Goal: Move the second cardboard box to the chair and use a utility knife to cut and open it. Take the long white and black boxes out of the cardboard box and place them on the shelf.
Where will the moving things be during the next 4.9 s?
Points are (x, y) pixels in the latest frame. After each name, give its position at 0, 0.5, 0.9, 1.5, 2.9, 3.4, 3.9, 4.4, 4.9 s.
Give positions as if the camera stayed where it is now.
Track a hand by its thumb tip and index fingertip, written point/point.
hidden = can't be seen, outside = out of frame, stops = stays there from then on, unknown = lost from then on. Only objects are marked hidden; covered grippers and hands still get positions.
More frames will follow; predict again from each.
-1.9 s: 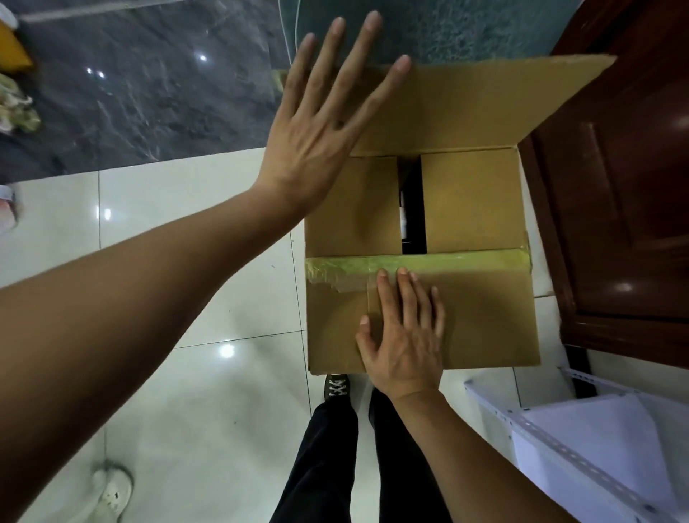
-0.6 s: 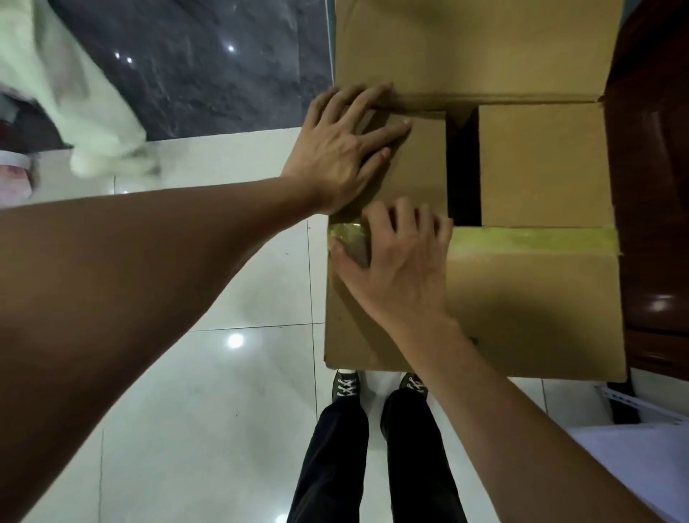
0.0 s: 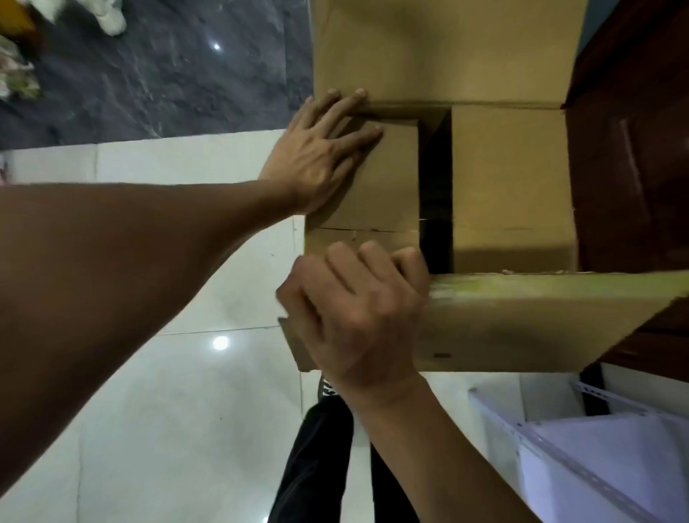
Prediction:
brown cardboard box: (439, 232) (455, 237) (464, 242) (450, 240) stops
left hand: (363, 149)/(379, 122) (374, 158)/(382, 122) (424, 223)/(431, 169) (442, 271)/(434, 220) (361, 296)/(306, 233) (359, 297)/(316, 236) (412, 287)/(396, 231) (474, 270)/(470, 226) (465, 279)/(462, 241)
right hand: (323, 244)/(332, 276) (347, 344)/(347, 341) (451, 386)/(463, 356) (470, 260)/(477, 200) (570, 258)/(635, 216) (515, 279)/(577, 228) (464, 275)/(497, 227) (475, 258)/(492, 217) (483, 270)/(498, 232)

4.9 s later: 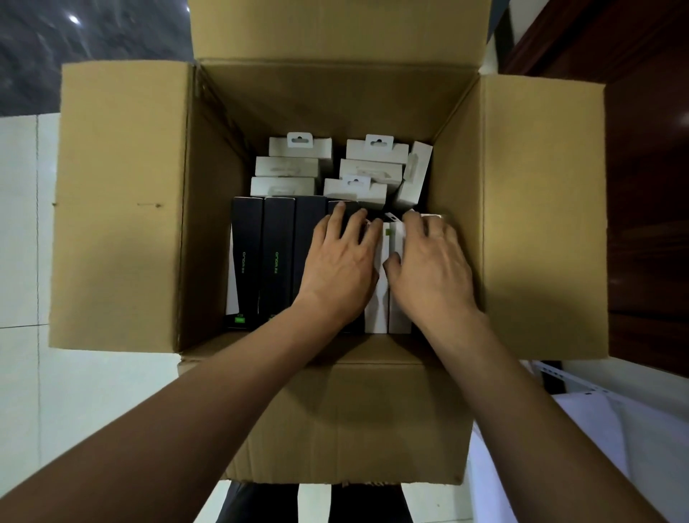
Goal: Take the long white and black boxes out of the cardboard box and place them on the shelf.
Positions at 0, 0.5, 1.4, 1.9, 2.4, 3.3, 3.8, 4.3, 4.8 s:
long white box: (379, 280) (382, 283) (388, 269) (408, 262) hidden hidden hidden hidden hidden
long white box: (399, 280) (409, 281) (453, 289) (554, 309) hidden hidden hidden hidden hidden
left hand: (376, 257)/(375, 216) (385, 255)/(382, 204) (411, 266)/(380, 218) (392, 274)/(381, 186) (487, 348)/(450, 142) unknown
right hand: (392, 247)/(410, 205) (390, 260)/(419, 209) (422, 270)/(466, 205) (459, 265)/(524, 178) (610, 359)/outside unknown

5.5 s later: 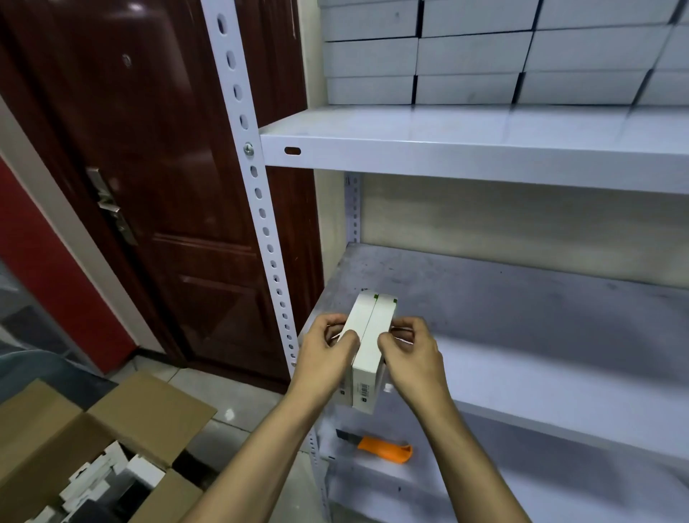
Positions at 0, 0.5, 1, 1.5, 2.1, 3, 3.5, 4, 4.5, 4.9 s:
long white box: (354, 336) (351, 315) (357, 287) (360, 268) (358, 249) stops
long white box: (372, 345) (371, 321) (374, 290) (376, 270) (374, 252) stops
left hand: (349, 336)/(353, 317) (350, 324)/(346, 311) (353, 295)/(351, 281) (350, 273)/(351, 267) (353, 261)/(350, 250) (352, 254)/(343, 242) (353, 258)/(339, 245) (364, 288)/(356, 267) (369, 318)/(365, 294) (354, 350)/(353, 324)
right hand: (384, 334)/(390, 320) (378, 320)/(381, 309) (367, 306)/(378, 287) (377, 273)/(380, 263) (375, 256)/(376, 247) (372, 249)/(374, 242) (371, 251)/(377, 244) (378, 274)/(380, 254) (382, 307)/(383, 285) (373, 335)/(372, 308)

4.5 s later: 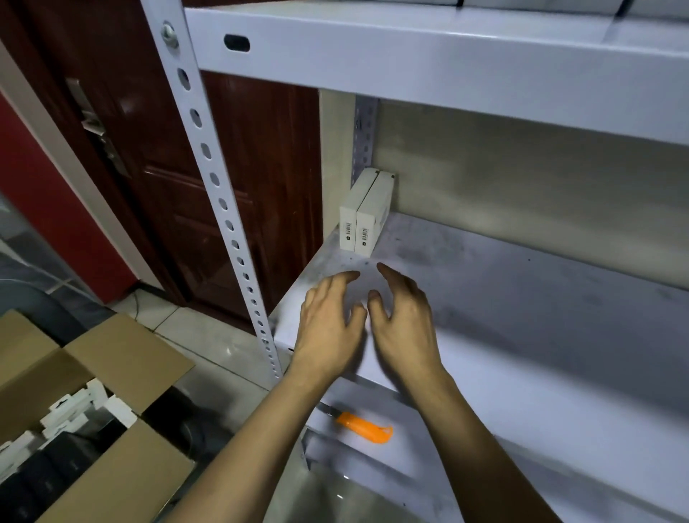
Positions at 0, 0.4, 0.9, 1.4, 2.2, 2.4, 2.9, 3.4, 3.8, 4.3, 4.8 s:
left hand: (357, 302)/(356, 272) (331, 343)/(334, 310) (175, 436)/(183, 391) outside outside outside outside outside (17, 445)/(23, 438) (26, 451)/(34, 441) (45, 453)/(39, 444)
right hand: (375, 292)/(380, 263) (357, 325)/(361, 292) (232, 407)/(238, 362) (15, 490)/(21, 440) outside outside (43, 437)/(53, 418) (79, 443)/(92, 411) (92, 445)/(108, 408) (114, 440)/(117, 409) (115, 442)/(114, 401)

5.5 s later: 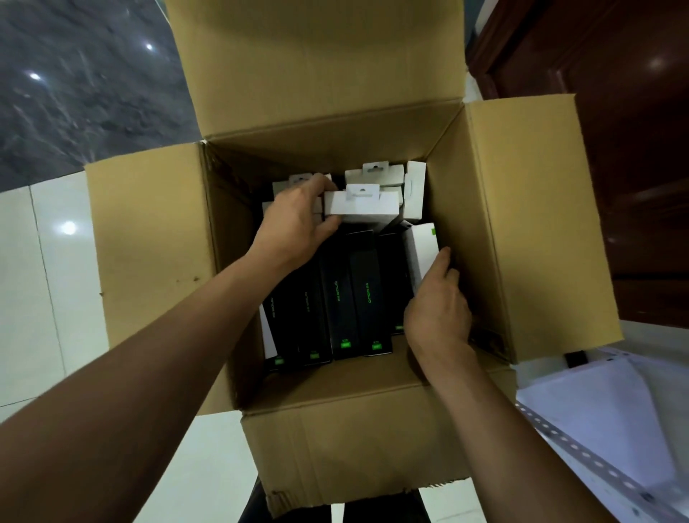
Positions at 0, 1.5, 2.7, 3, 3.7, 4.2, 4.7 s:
long white box: (422, 261) (417, 239) outside hidden hidden hidden hidden
long white box: (362, 206) (336, 248) hidden hidden hidden hidden hidden
left hand: (340, 215)/(335, 192) (348, 274)/(309, 224) outside/(601, 352) unknown
right hand: (427, 300)/(453, 245) (412, 272)/(452, 221) outside unknown

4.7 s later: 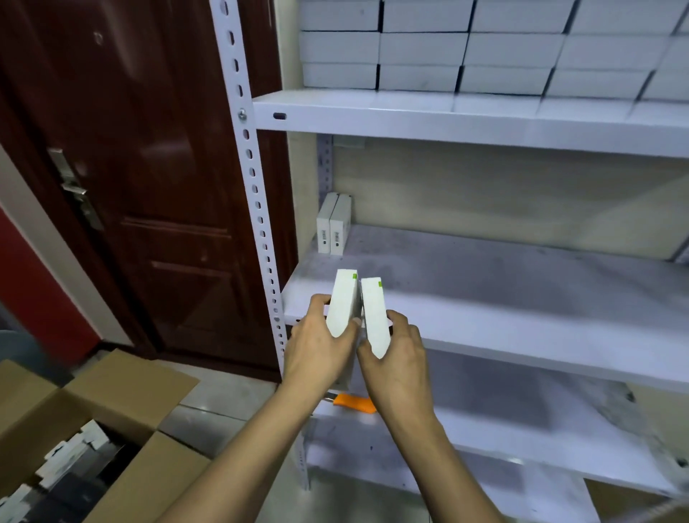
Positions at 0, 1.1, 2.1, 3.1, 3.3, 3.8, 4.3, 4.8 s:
long white box: (375, 321) (377, 296) (364, 249) (369, 226) (367, 223) (366, 216) stops
long white box: (343, 315) (358, 297) (351, 249) (355, 225) (355, 221) (354, 215) stops
left hand: (354, 315)/(337, 300) (344, 302)/(349, 289) (339, 256)/(344, 251) (343, 244)/(344, 240) (341, 250)/(348, 240) (348, 251)/(349, 233) (348, 254)/(350, 235) (350, 268)/(353, 256)
right hand: (364, 335)/(378, 315) (379, 305)/(380, 291) (371, 263)/(372, 258) (378, 242)/(377, 239) (377, 244)/(374, 237) (371, 242)/(365, 232) (372, 243)/(371, 232) (369, 261)/(364, 249)

